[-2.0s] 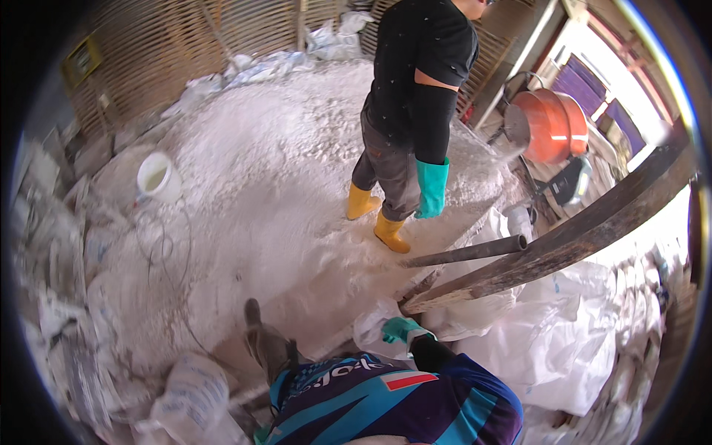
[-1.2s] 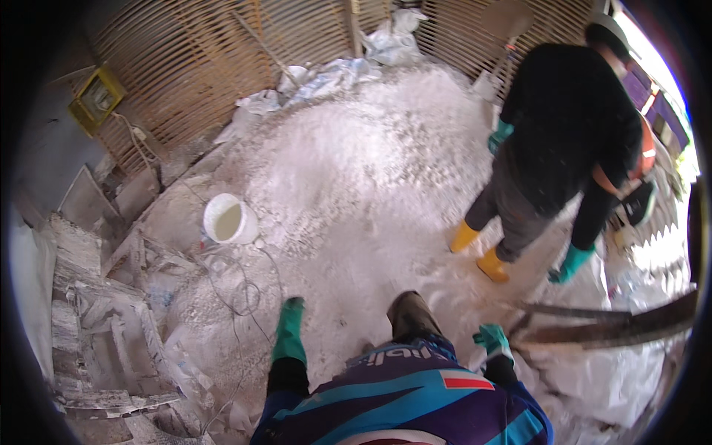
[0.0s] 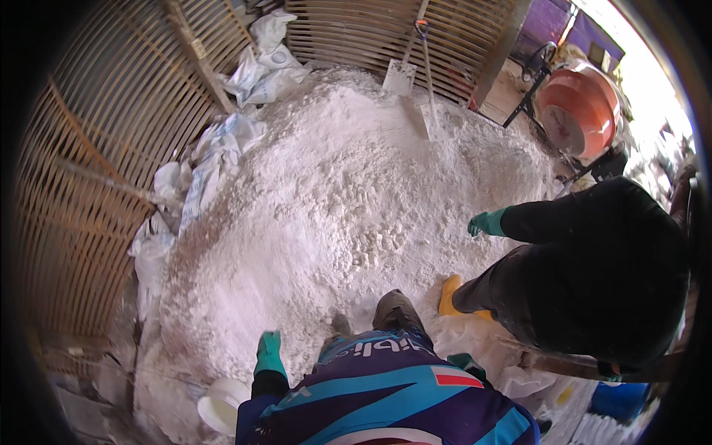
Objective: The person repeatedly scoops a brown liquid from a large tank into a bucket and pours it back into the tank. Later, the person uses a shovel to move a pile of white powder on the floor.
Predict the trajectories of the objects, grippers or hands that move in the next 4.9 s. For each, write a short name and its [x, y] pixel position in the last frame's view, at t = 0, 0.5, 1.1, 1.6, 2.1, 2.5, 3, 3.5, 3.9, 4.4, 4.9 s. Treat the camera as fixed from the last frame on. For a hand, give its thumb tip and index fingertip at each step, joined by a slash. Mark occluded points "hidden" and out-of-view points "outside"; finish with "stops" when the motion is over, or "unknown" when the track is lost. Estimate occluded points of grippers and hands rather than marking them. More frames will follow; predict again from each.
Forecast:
shovel with blue and orange D-grip: [429, 89] [429, 89] [429, 89] [429, 89] [429, 89] [435, 69] [438, 74] [462, 120] [447, 133] [466, 131] [474, 150]
left hand: [278, 329]/[276, 333] [301, 235]/[299, 239] [320, 147]/[316, 153] [360, 79]/[358, 82] [418, 12]/[408, 7] [434, 15]/[428, 14] [439, 22]/[440, 24] [476, 41]/[483, 46] [471, 82]/[468, 88] [480, 75]/[479, 78] [484, 97]/[482, 102]
right hand: [452, 344]/[448, 347] [466, 248]/[463, 251] [480, 215]/[477, 222] [459, 164]/[457, 170] [474, 103]/[472, 108] [432, 123]/[427, 129] [460, 74]/[461, 82] [490, 35]/[496, 45] [488, 39]/[493, 47] [471, 13]/[482, 19] [477, 64]/[487, 80]

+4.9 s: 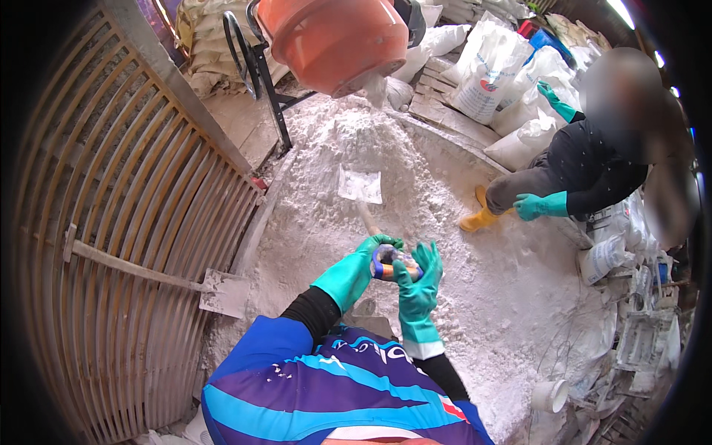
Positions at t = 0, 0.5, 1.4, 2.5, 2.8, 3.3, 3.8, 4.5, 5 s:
shovel with blue and orange D-grip: [370, 226] [389, 240] [359, 238] [335, 280] [376, 333] [379, 371] [344, 294] [351, 268] [355, 248]
left hand: [397, 239]/[406, 245] [424, 258]/[424, 271] [386, 268]/[380, 271] [354, 310]/[353, 311] [378, 366]/[376, 366] [382, 392]/[381, 390] [362, 301]/[364, 303] [371, 292]/[369, 299] [362, 270]/[361, 275]
right hand: [400, 267]/[423, 251] [434, 282]/[434, 274] [391, 285]/[392, 282] [313, 388]/[314, 388] [278, 387]/[281, 384] [292, 419]/[294, 417] [386, 387]/[391, 385] [383, 311]/[379, 307] [365, 272]/[366, 270]

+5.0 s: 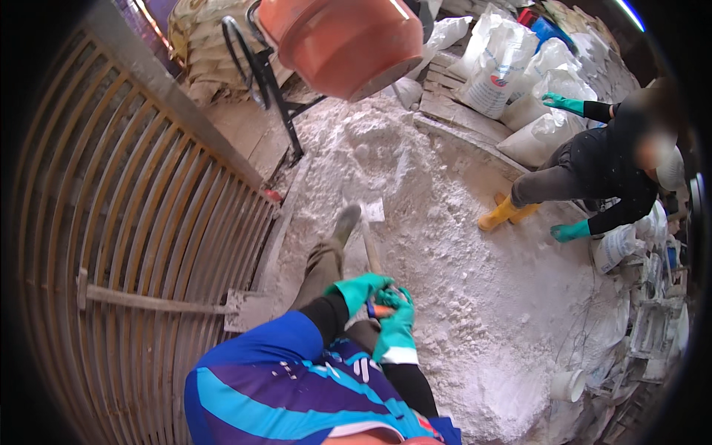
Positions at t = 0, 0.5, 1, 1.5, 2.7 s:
shovel with blue and orange D-grip: [372, 258] [358, 271] [346, 274] [348, 258] [368, 375]
left hand: [390, 289]/[390, 294] [364, 318]/[361, 317] [344, 310]/[344, 309] [351, 288]/[350, 289] [345, 396]/[344, 391]
right hand: [394, 292]/[395, 289] [361, 348]/[361, 344] [350, 362]/[338, 353] [355, 337]/[346, 328] [276, 418]/[273, 413]

